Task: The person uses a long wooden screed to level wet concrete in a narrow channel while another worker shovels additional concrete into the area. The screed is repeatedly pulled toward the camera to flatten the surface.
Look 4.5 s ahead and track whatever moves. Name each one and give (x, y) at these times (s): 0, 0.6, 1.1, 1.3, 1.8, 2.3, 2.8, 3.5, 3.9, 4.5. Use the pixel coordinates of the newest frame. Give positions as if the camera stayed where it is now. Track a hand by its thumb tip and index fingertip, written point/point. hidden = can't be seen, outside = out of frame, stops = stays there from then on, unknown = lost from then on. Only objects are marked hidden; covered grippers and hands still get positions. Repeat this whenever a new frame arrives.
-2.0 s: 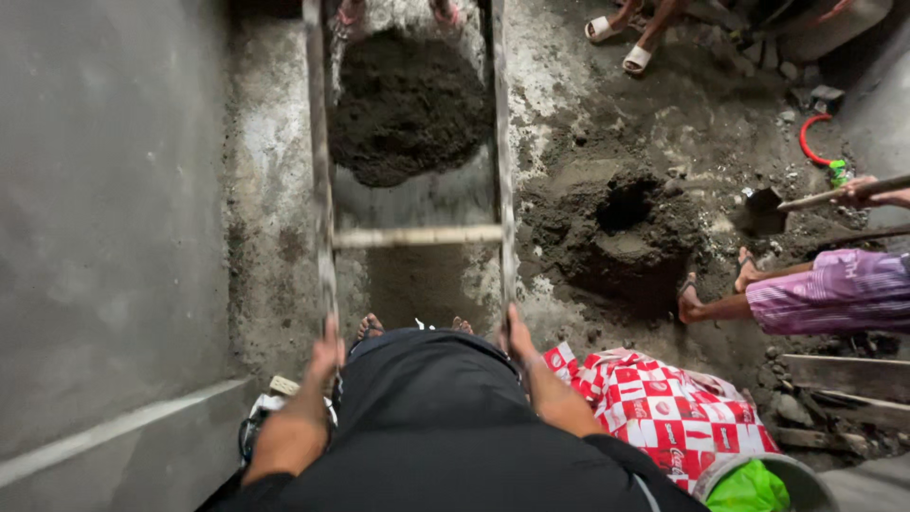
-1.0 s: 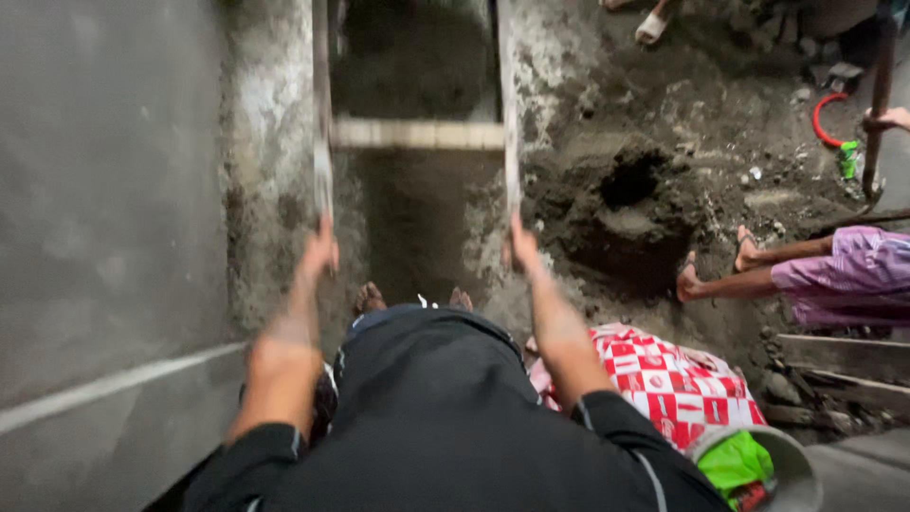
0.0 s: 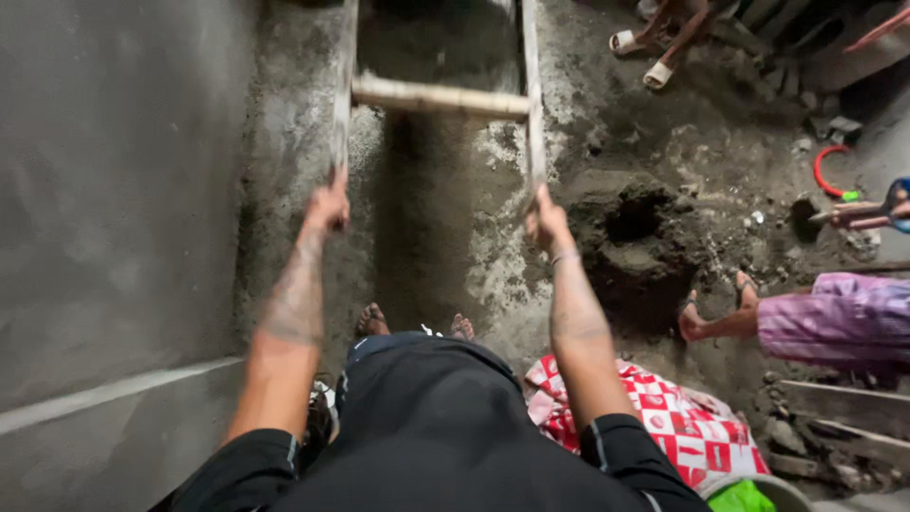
wooden-framed mesh sand sifter (screed): (441, 28) (439, 105) (444, 71) (432, 115) (443, 49) (431, 112) (445, 68) (443, 65) (435, 135) (444, 82)
left hand: (346, 176)/(350, 220) (344, 296)/(352, 333) (342, 250)/(346, 286) (339, 323)/(348, 358) (334, 164)/(342, 199) (337, 307)/(345, 346) (328, 218)/(338, 246) (344, 151)/(345, 191) (338, 331)/(344, 368) (340, 170)/(344, 214)
right hand: (533, 189)/(526, 219) (518, 307)/(511, 311) (531, 253)/(515, 281) (515, 329)/(499, 350) (541, 180)/(524, 206) (513, 311)/(499, 335) (542, 232)/(522, 253) (546, 171)/(529, 200) (513, 337)/(497, 362) (548, 186)/(534, 209)

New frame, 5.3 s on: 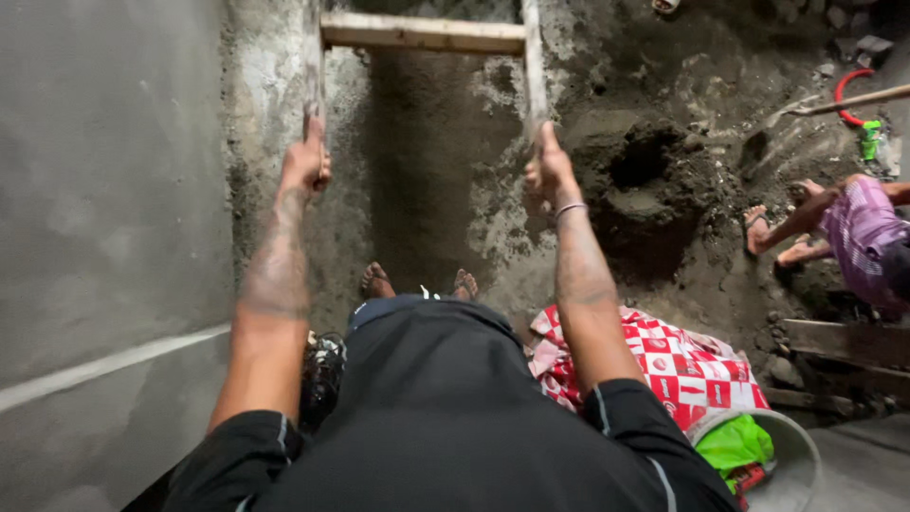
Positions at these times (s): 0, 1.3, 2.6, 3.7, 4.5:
wooden-framed mesh sand sifter (screed): (422, 14) (428, 81) outside outside outside
left hand: (318, 127)/(330, 170) (343, 293)/(354, 328) (324, 115)/(338, 166) (315, 131)/(335, 175) (305, 109)/(339, 152)
right hand: (542, 133)/(526, 160) (513, 304)/(517, 294) (537, 124)/(527, 155) (538, 133)/(535, 160) (547, 118)/(533, 144)

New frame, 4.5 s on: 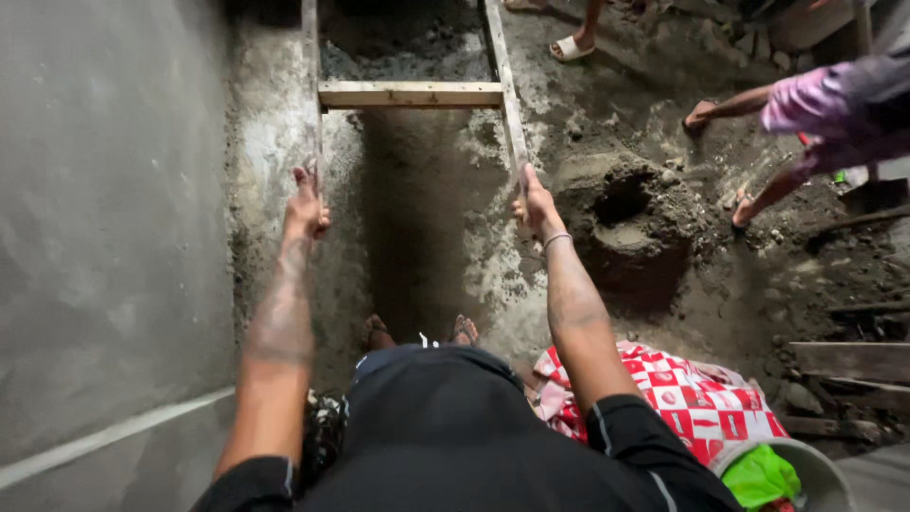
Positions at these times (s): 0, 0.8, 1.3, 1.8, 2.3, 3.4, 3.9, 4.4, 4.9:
wooden-framed mesh sand sifter (screed): (405, 31) (401, 21) (414, 129) (400, 18) (409, 123) (409, 73) (409, 109) (406, 37) (408, 118)
left hand: (301, 178)/(333, 214) (323, 197)/(333, 238) (340, 339)/(353, 374) (318, 179)/(332, 224) (342, 332)/(351, 350) (334, 260)/(345, 298) (335, 314)/(350, 333) (324, 200)/(332, 235) (337, 327)/(353, 363)
right hand: (526, 171)/(516, 194) (513, 187)/(511, 214) (517, 326)/(499, 350) (521, 172)/(508, 198) (512, 317)/(500, 337) (509, 247)/(503, 274) (511, 292)/(505, 313) (515, 194)/(505, 217) (516, 312)/(499, 340)

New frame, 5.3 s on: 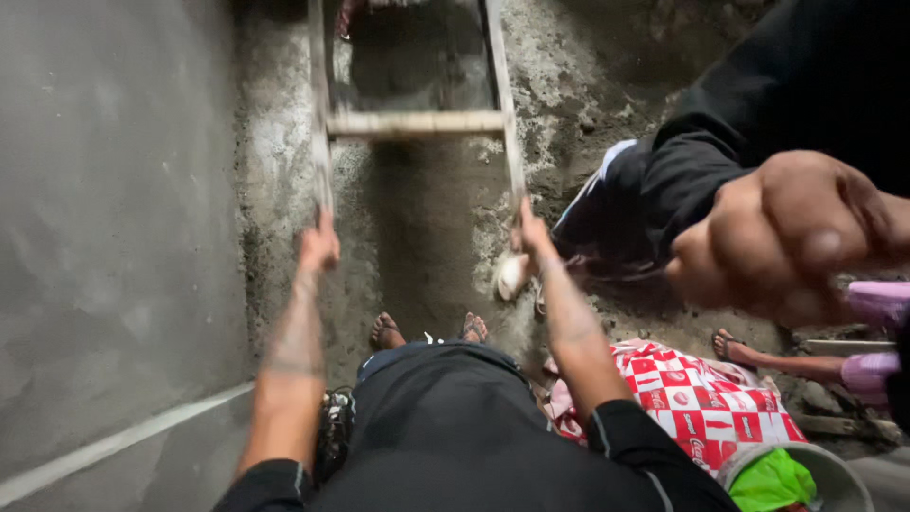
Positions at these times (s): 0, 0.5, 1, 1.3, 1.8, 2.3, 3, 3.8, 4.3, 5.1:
wooden-framed mesh sand sifter (screed): (409, 43) (412, 104) (403, 50) (409, 91) (408, 59) (409, 98) (403, 81) (393, 65) (394, 103) (400, 123)
left hand: (327, 213)/(338, 251) (345, 302)/(355, 335) (328, 208)/(338, 246) (340, 283)/(350, 321) (336, 238)/(347, 275) (343, 297)/(357, 327) (334, 270)/(345, 298) (318, 233)/(332, 270) (326, 285)/(337, 311) (335, 322)/(351, 354)
right hand: (517, 199)/(521, 217) (519, 288)/(507, 314) (518, 195)/(509, 230) (518, 267)/(511, 294) (519, 226)/(512, 250) (511, 288)/(500, 309) (504, 262)/(500, 282) (498, 218)/(500, 248) (493, 279)/(493, 303) (501, 308)/(492, 331)

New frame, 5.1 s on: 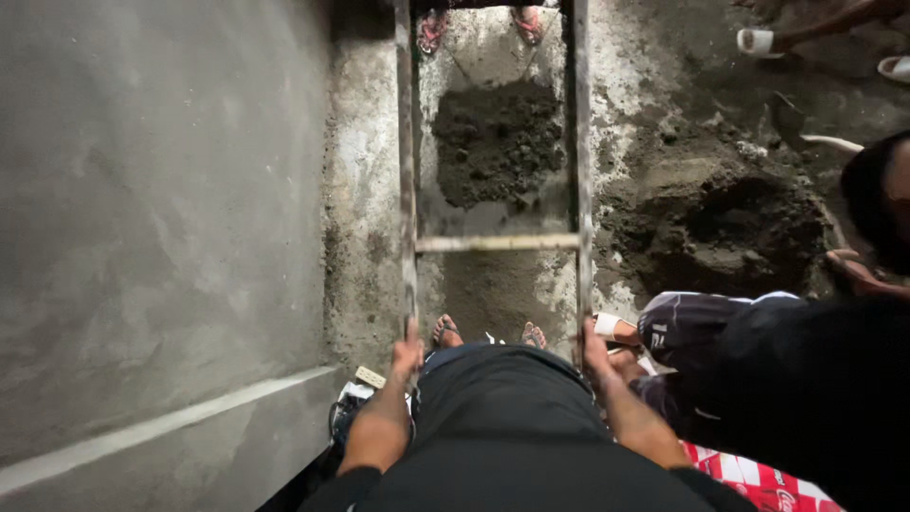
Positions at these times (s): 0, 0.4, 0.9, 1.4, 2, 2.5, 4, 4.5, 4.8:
wooden-framed mesh sand sifter (screed): (493, 121) (498, 36) (495, 117) (496, 70) (497, 53) (500, 120) (499, 45) (500, 99) (502, 28)
left hand: (419, 310)/(430, 343) (410, 192)/(420, 222) (418, 308)/(431, 340) (415, 243)/(421, 274) (420, 221)/(424, 252) (423, 312)/(432, 345) (418, 220)/(426, 252) (423, 279)/(434, 310) (412, 178)/(419, 210)
right hand: (582, 312)/(570, 335) (608, 182)/(594, 209) (587, 309)/(569, 332) (593, 236)/(582, 267) (596, 217)/(587, 247) (587, 313)/(571, 340) (601, 208)/(589, 243) (600, 270)/(589, 291) (612, 165)/(601, 193)

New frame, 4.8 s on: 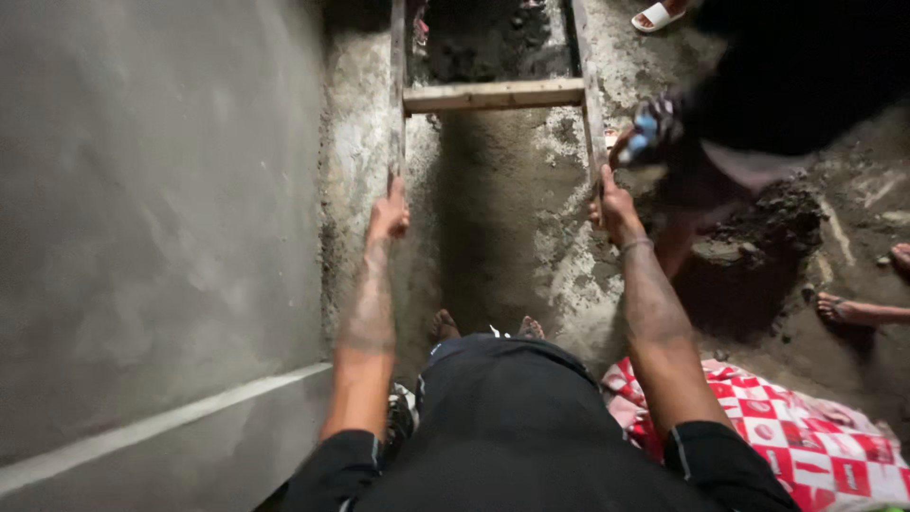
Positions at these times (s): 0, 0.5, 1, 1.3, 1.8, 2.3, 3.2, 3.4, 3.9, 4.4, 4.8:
wooden-framed mesh sand sifter (screed): (491, 28) (486, 119) (493, 77) (487, 122) (485, 61) (486, 109) (494, 84) (495, 63) (491, 116) (497, 69) (495, 131)
left hand: (402, 180)/(410, 212) (437, 325)/(431, 343) (423, 266)/(419, 276) (430, 339)/(427, 348) (389, 205)/(408, 229) (409, 294)/(420, 309) (419, 268)/(427, 301) (404, 182)/(413, 217) (418, 317)/(430, 353) (404, 213)/(416, 249) (417, 332)/(430, 358)
right hand: (602, 166)/(592, 193) (570, 314)/(567, 327) (570, 262)/(575, 275) (563, 337)/(567, 346) (586, 189)/(574, 226) (579, 282)/(572, 310) (593, 257)/(582, 286) (598, 174)/(597, 190) (595, 313)/(574, 345) (611, 195)/(594, 225) (582, 349)/(588, 337)

